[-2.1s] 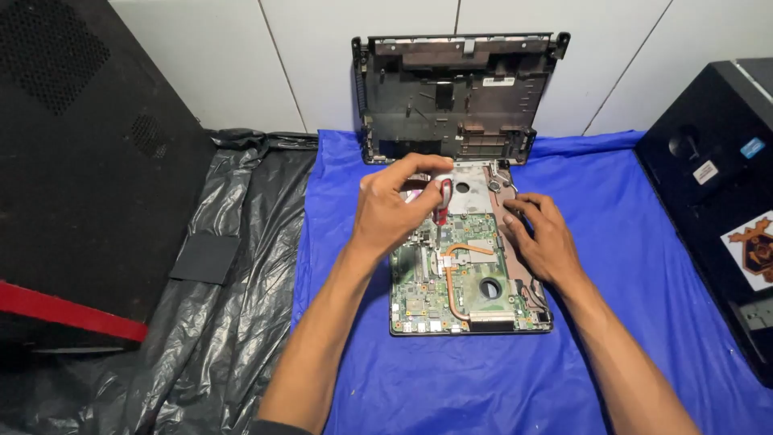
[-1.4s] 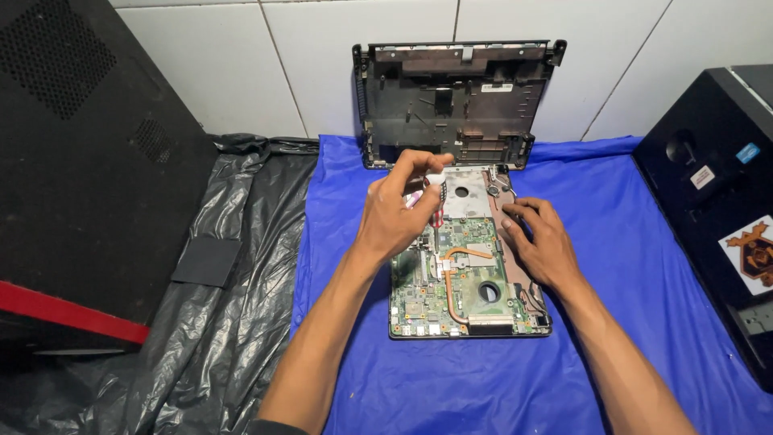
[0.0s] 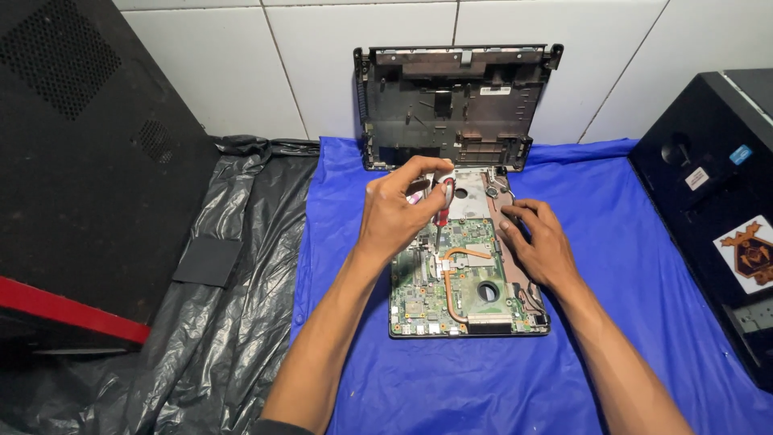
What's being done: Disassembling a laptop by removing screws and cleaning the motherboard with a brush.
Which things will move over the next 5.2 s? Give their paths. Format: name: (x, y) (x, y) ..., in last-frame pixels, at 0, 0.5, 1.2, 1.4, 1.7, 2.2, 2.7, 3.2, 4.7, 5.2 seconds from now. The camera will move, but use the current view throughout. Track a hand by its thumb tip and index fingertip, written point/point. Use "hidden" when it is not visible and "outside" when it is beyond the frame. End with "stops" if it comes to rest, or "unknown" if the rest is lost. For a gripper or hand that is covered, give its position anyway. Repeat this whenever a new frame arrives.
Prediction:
left hand: (448, 185)/(450, 167) (449, 187)/(455, 171) (456, 195)/(460, 176) (465, 194)/(459, 170) (452, 187)/(456, 172) (440, 153)/(438, 187) (451, 149)/(451, 164) (456, 167)/(456, 162) (434, 234)/(431, 228) (437, 233)/(432, 227)
right hand: (503, 225)/(504, 210) (503, 225)/(503, 209) (503, 227)/(503, 211) (504, 227)/(504, 212) (504, 227)/(504, 211) (503, 229)/(504, 211) (504, 227)/(504, 210) (461, 203)/(466, 145) (430, 200)/(425, 173) (453, 200)/(437, 165)

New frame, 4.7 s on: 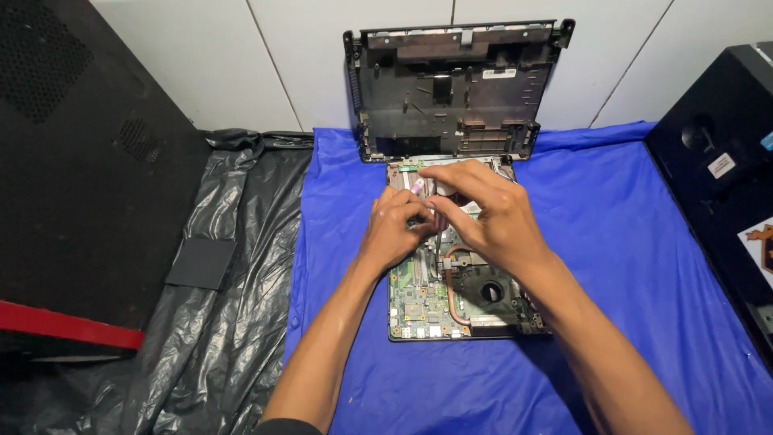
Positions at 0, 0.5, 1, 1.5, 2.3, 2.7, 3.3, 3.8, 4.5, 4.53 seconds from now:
right hand: (425, 200)/(419, 172) (450, 199)/(431, 163) (442, 197)/(435, 165) (435, 195)/(431, 167) (437, 198)/(433, 160) (444, 195)/(443, 155) (462, 190)/(446, 154) (448, 192)/(443, 155) (437, 213)/(436, 163) (442, 213)/(443, 163)

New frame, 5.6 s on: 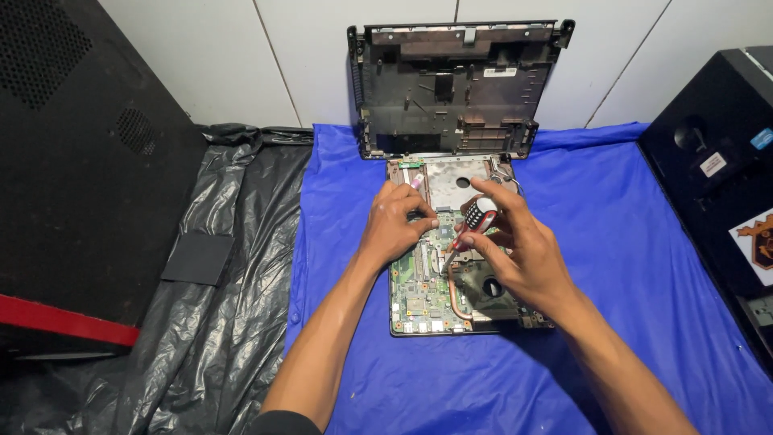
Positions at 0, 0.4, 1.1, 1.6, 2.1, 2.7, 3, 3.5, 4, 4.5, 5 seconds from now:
red-handled screwdriver with white cap: (465, 237) (464, 238) (454, 236) (455, 231) (454, 231) (453, 222) (451, 222) (439, 227) stops
left hand: (436, 226)/(431, 219) (436, 225)/(430, 218) (433, 225)/(430, 218) (435, 225)/(430, 219) (435, 224)/(430, 218) (430, 216)/(444, 140) (449, 209)/(459, 185) (458, 212)/(443, 192) (448, 207)/(458, 191) (447, 199)/(452, 180) (436, 201)/(455, 184)
right hand: (469, 235)/(479, 180) (465, 237)/(471, 185) (443, 225)/(442, 182) (449, 214)/(439, 175) (463, 216)/(441, 178) (456, 213)/(452, 161) (477, 216)/(490, 173) (525, 207)/(530, 190) (526, 208)/(532, 192) (481, 232)/(480, 228) (484, 229)/(483, 227)

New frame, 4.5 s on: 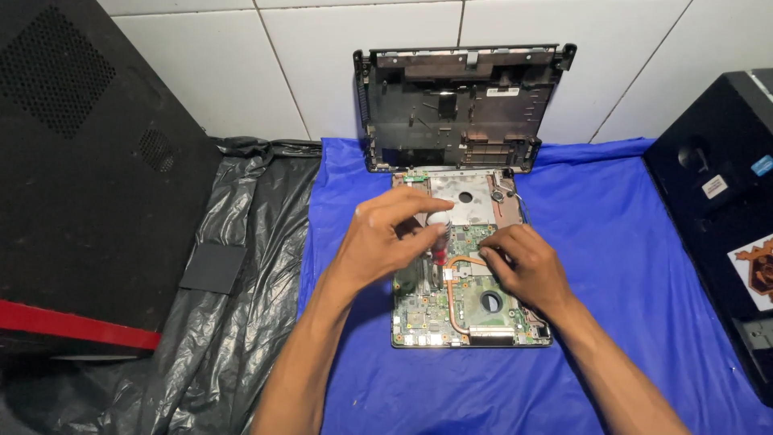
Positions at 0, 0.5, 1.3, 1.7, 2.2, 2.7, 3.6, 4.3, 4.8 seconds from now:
left hand: (445, 227)/(450, 209) (434, 227)/(453, 212) (437, 227)/(452, 210) (456, 239)/(447, 218) (427, 222)/(450, 205) (455, 228)/(445, 208) (439, 224)/(457, 212) (455, 240)/(453, 211) (448, 238)/(460, 212)

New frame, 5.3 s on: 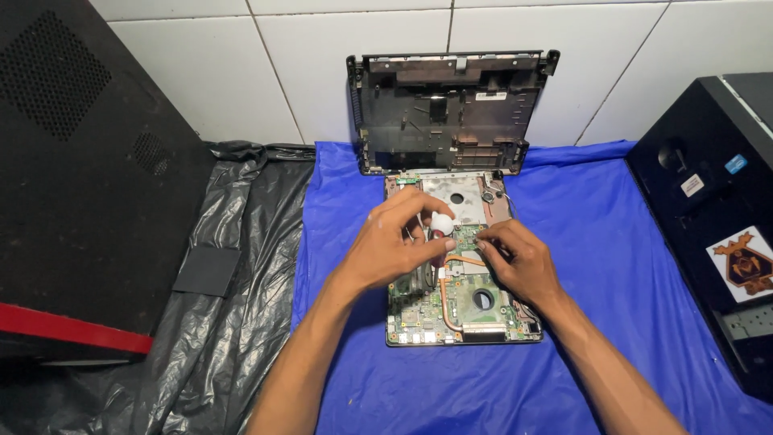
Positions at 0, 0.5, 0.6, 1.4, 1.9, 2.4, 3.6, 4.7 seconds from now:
red-handled screwdriver with white cap: (438, 253) (451, 252) (463, 257) (526, 218) (520, 220) (512, 218) (498, 213) (510, 208)
left hand: (448, 242)/(445, 214) (492, 265)/(442, 238) (500, 282)/(453, 241) (429, 235)/(418, 235) stops
right hand: (479, 243)/(478, 237) (446, 286)/(467, 231) (448, 282)/(469, 233) (518, 228)/(580, 180) (512, 230)/(567, 181) (524, 208)/(541, 177) (503, 199)/(504, 167) (517, 198)/(508, 167)

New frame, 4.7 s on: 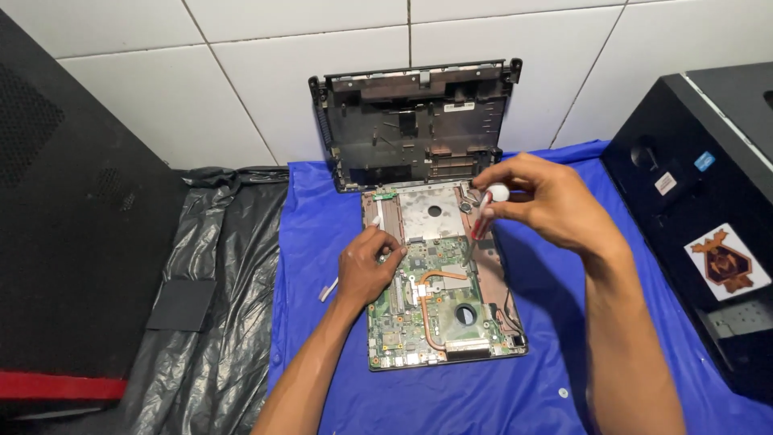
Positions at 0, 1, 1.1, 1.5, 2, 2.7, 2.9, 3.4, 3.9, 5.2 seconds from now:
red-handled screwdriver with white cap: (481, 222) (479, 222) (480, 222) (473, 221) (477, 226) (472, 224) (474, 226) (471, 224) (472, 218) (518, 285)
left hand: (405, 251)/(395, 253) (407, 251)/(396, 253) (407, 251)/(395, 253) (407, 251)/(396, 253) (407, 250)/(395, 253) (405, 250)/(394, 252) (406, 251)/(395, 253) (405, 250)/(394, 253) (405, 251)/(394, 253) (408, 281)/(413, 270)
right hand: (487, 211)/(475, 181) (485, 210)/(475, 177) (481, 208)/(473, 183) (476, 209)/(472, 179) (495, 209)/(476, 181) (484, 213)/(479, 180) (479, 210)/(476, 182) (475, 218)/(475, 179) (477, 215)/(475, 166) (499, 245)/(490, 232)

